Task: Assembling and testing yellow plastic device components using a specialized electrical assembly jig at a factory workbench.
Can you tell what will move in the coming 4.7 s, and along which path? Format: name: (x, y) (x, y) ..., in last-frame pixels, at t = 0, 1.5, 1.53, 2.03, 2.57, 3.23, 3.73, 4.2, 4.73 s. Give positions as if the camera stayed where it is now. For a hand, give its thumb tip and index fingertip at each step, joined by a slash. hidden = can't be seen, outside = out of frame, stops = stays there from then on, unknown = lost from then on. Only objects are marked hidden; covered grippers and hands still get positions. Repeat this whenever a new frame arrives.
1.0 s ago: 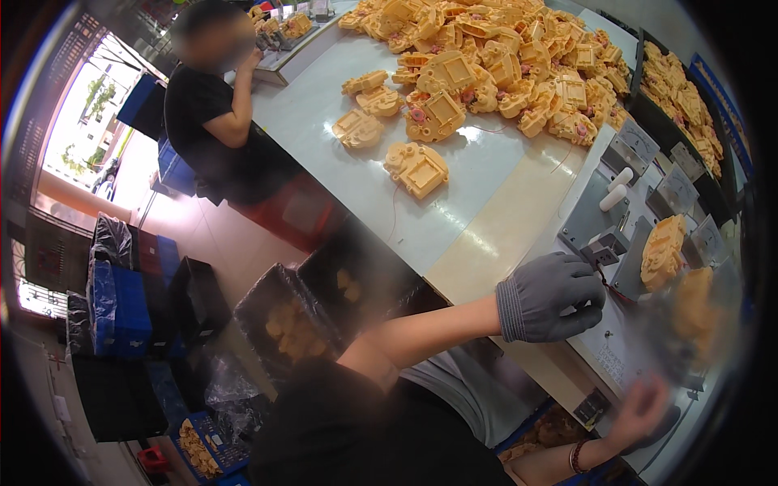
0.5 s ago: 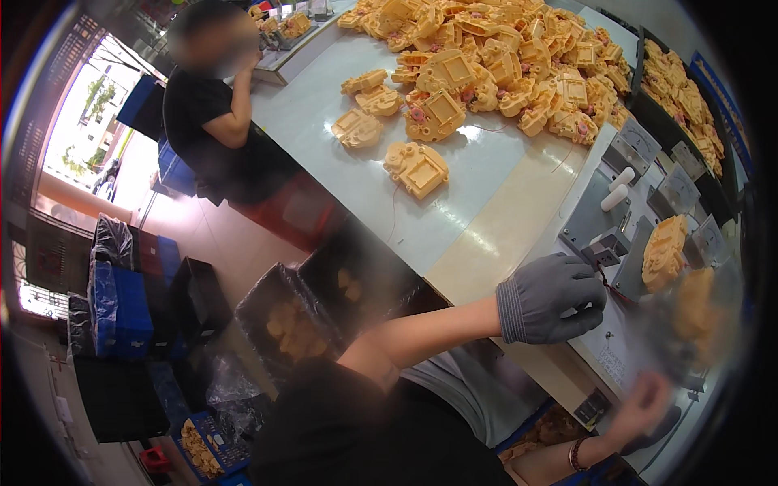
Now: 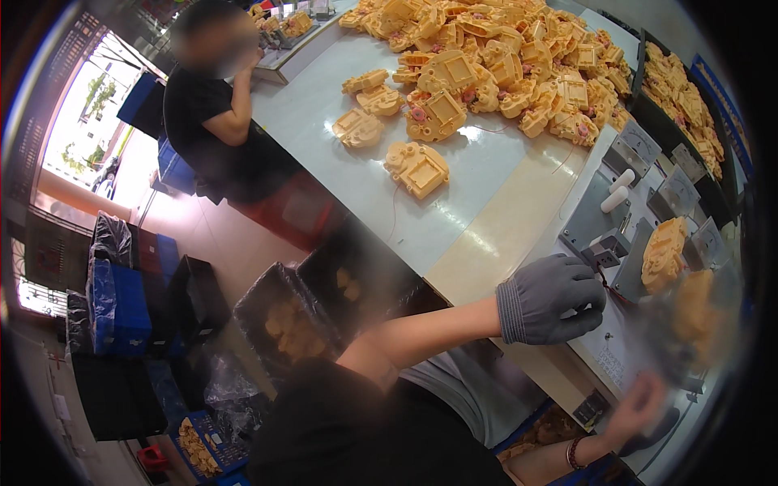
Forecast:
left hand: (592, 319)/(590, 309) (590, 322)/(590, 313) (590, 322)/(590, 313) (590, 323)/(589, 312) (590, 323)/(591, 313) (581, 320)/(585, 310) (670, 347)/(677, 338) (698, 337)/(707, 326) unknown
right hand: (645, 377)/(649, 375) (661, 408)/(664, 407) (662, 409)/(664, 407) (661, 412)/(666, 408) (660, 416)/(670, 407) (654, 415)/(657, 411) (657, 408)/(668, 410) (663, 397)/(677, 395) (669, 389)/(690, 386)

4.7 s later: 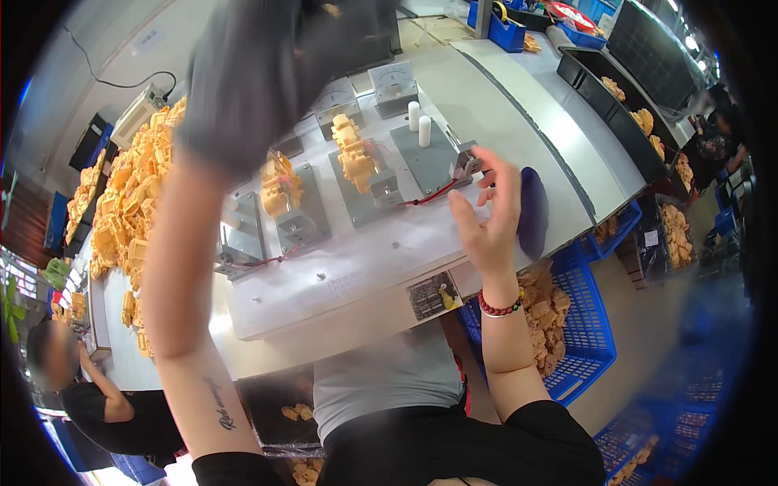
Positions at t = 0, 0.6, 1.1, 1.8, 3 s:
left hand: (351, 28)/outside (331, 286)/(318, 280) (342, 287)/(326, 277) stops
right hand: (455, 196)/(470, 161) (415, 244)/(415, 239) (439, 229)/(437, 227) (439, 229)/(442, 225) (434, 230)/(431, 222)

